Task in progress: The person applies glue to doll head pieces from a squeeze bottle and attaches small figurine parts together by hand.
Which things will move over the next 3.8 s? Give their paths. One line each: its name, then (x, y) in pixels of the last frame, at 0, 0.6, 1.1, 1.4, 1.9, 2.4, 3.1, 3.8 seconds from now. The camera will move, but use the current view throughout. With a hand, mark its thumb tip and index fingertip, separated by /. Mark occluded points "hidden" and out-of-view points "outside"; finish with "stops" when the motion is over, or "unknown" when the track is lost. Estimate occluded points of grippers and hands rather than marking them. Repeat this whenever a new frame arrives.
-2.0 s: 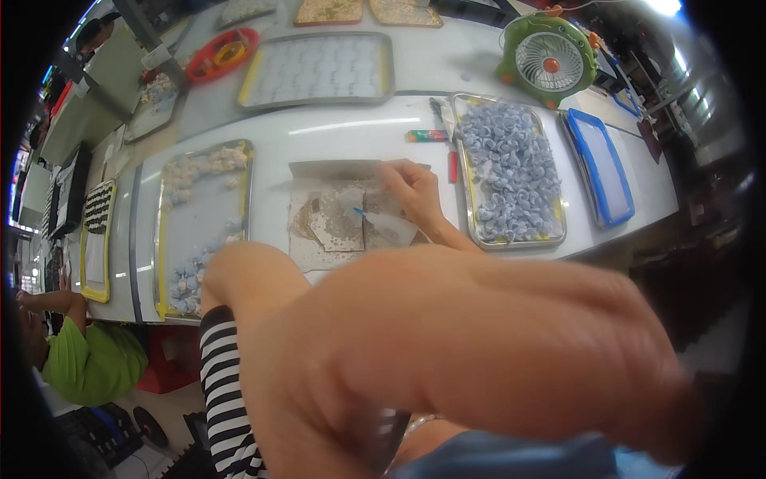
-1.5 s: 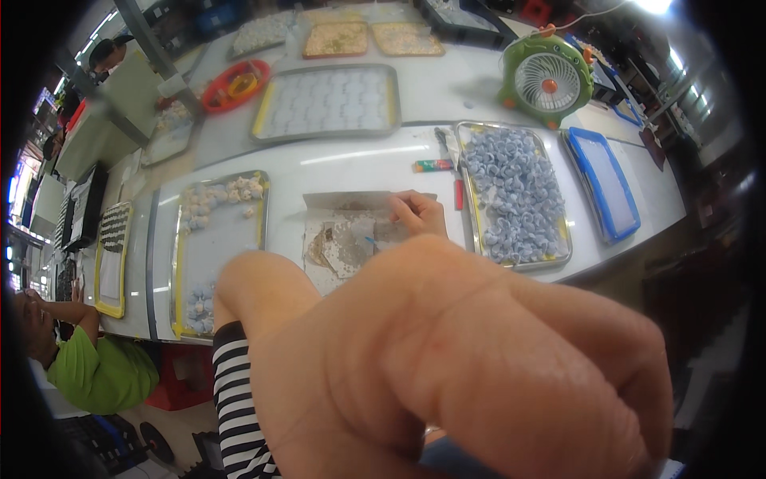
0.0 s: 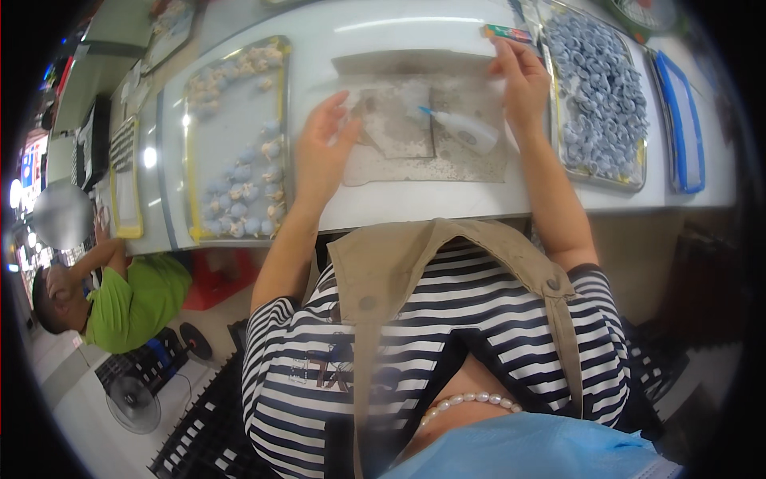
small doll head with pale blue hair: hidden hidden hidden hidden (199, 233) (228, 128) (264, 77) (347, 22)
left hand: (356, 128)/(343, 102) (252, 136)/(249, 121) (238, 103)/(233, 86) (244, 94)/(240, 69) (216, 243)/(194, 233) (237, 131)/(218, 117) (272, 81)/(256, 73) (357, 29)/(342, 1)
right hand: (499, 49)/(492, 44) (481, 52)/(475, 45) (575, 42)/(558, 35) (623, 64)/(603, 53) (563, 31)/(548, 23) (583, 31)/(565, 24) stops

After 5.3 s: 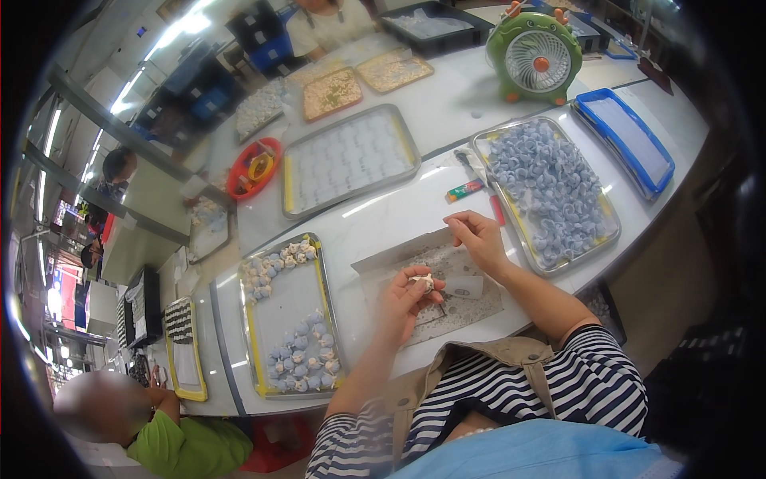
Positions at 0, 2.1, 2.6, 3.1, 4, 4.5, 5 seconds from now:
small doll head with pale blue hair: (424, 283) (413, 286) (413, 285) (412, 285) (420, 286) (417, 289) (408, 274)
left hand: (421, 282)/(427, 271) (415, 285)/(419, 275) (416, 285)/(417, 268) (419, 289)/(416, 269) (420, 291)/(416, 277) (413, 289)/(415, 278) (405, 277)/(405, 264)

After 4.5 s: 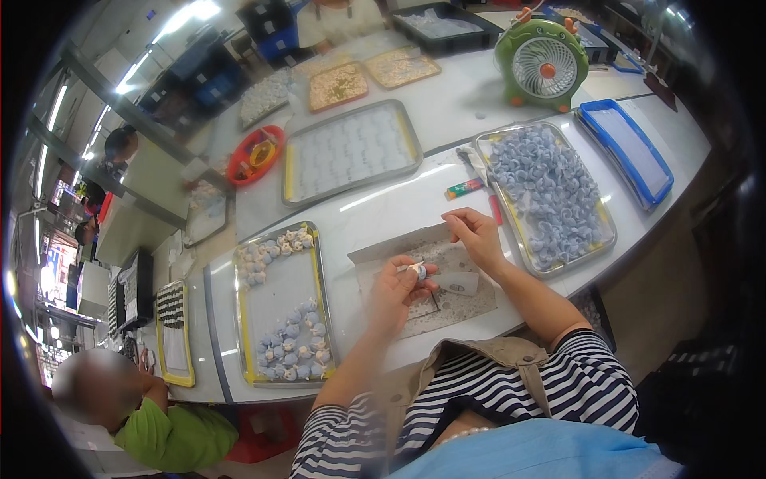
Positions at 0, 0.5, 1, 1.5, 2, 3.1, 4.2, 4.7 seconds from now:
white squeeze glue bottle with blue nozzle: (458, 283) (458, 283) (458, 283) (454, 279) (457, 283) (476, 268) (465, 270) (467, 268)
small doll head with pale blue hair: (416, 272) (407, 259) (401, 266) (407, 268) (410, 273) stops
left hand: (413, 271)/(415, 260) (405, 261)/(405, 249) (400, 272)/(399, 256) (408, 273)/(406, 257) (412, 280)/(410, 263) stops
right hand: (451, 221)/(446, 219) (442, 217)/(438, 215) (455, 264)/(454, 254) (454, 293)/(456, 269) (457, 295)/(461, 275) (449, 273)/(461, 258) (441, 274)/(454, 260) (447, 270)/(460, 259)

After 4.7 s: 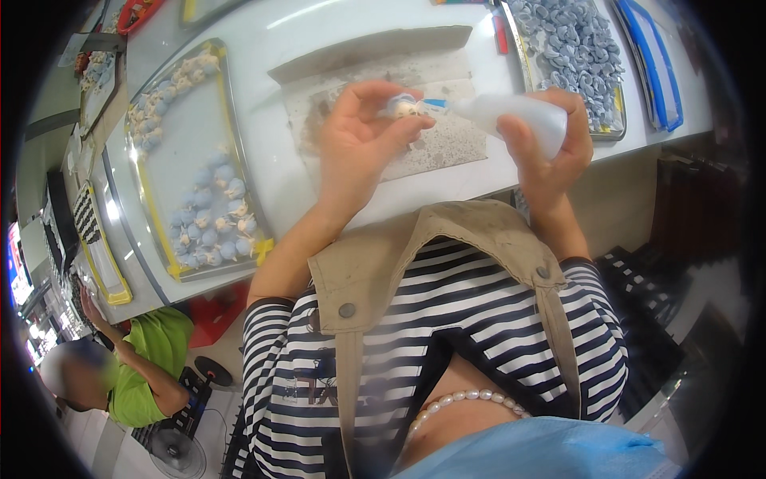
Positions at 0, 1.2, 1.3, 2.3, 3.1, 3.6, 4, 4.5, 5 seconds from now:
white squeeze glue bottle with blue nozzle: (517, 119) (469, 86) (468, 87) (420, 86) stops
small doll head with pale blue hair: (405, 108) (433, 96) (446, 95) (415, 99) (400, 102) (407, 104) (418, 114) (425, 129) (424, 137)
pale blue doll hair piece: hidden hidden hidden (443, 102) (409, 101) (412, 103) (422, 114) (427, 130) (426, 138)
left hand: (416, 123)/(401, 90) (433, 105)/(426, 73) (444, 106)/(438, 74) (409, 99)/(412, 75) (413, 116)/(405, 81) (414, 120)/(411, 88) (424, 126)/(424, 89) (426, 148)/(434, 110) (425, 155)/(438, 125)
right hand: (494, 119)/(529, 102) (483, 75)/(487, 68) (478, 80)/(483, 72) (437, 117)/(453, 85) (433, 122)/(433, 103) (438, 114)/(439, 105) (436, 117)/(439, 69) (431, 144)/(405, 98) (430, 149)/(410, 110)

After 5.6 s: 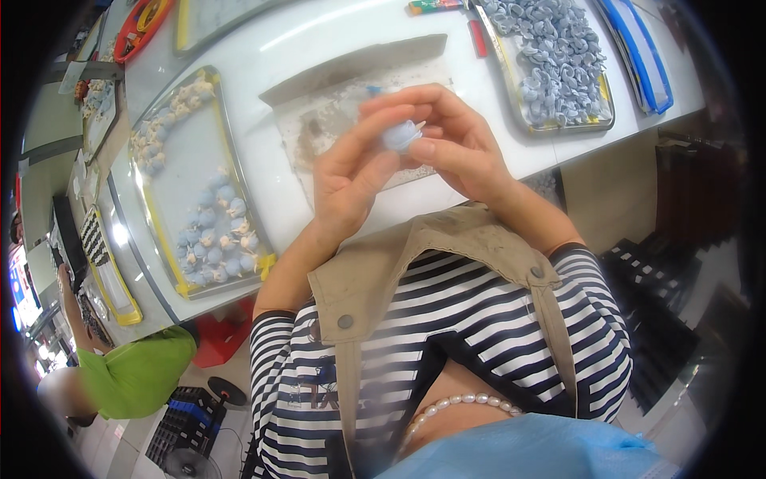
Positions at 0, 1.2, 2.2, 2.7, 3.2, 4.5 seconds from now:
white squeeze glue bottle with blue nozzle: (385, 91) (385, 91) (462, 87) (463, 118) (474, 142) (472, 138)
small doll head with pale blue hair: hidden hidden (361, 113) (365, 137) (377, 142) (382, 141)
left hand: (392, 157)/(405, 110) (138, 232)/(138, 229) (350, 119)/(349, 83) (370, 148)/(362, 119) (389, 155)/(377, 129) (392, 153)/(378, 127)
right hand: (419, 145)/(388, 98) (425, 155)/(414, 128) (453, 104)/(458, 88) (464, 121)/(467, 100) (457, 141)/(479, 120) (448, 139)/(476, 120)

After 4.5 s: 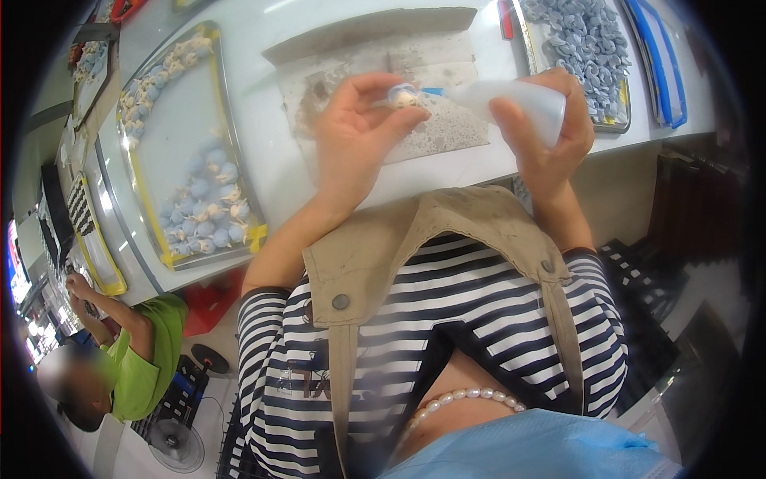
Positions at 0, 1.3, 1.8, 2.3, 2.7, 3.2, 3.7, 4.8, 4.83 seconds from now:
white squeeze glue bottle with blue nozzle: (515, 107) (455, 111) stops
small doll head with pale blue hair: (403, 97) (439, 86) (429, 82) (441, 88) (426, 87) (420, 92) (414, 97) (423, 97) (422, 97)
pale blue doll hair piece: hidden hidden hidden hidden (561, 24) (504, 48) (421, 95) stops
left hand: (415, 112)/(400, 81) (453, 109)/(433, 67) (439, 102)/(427, 66) (451, 110)/(443, 69) (435, 108)/(428, 70) (417, 105)/(417, 75) (424, 116)/(419, 75) (430, 116)/(424, 77) (430, 115)/(424, 77)
right hand: (487, 104)/(523, 87) (560, 20)/(564, 6) (555, 19)/(553, 6) (590, 18)/(596, 18) (551, 27)/(563, 21) (426, 109)/(415, 83) (444, 110)/(442, 87) (446, 116)/(450, 97) (445, 117)/(449, 97)

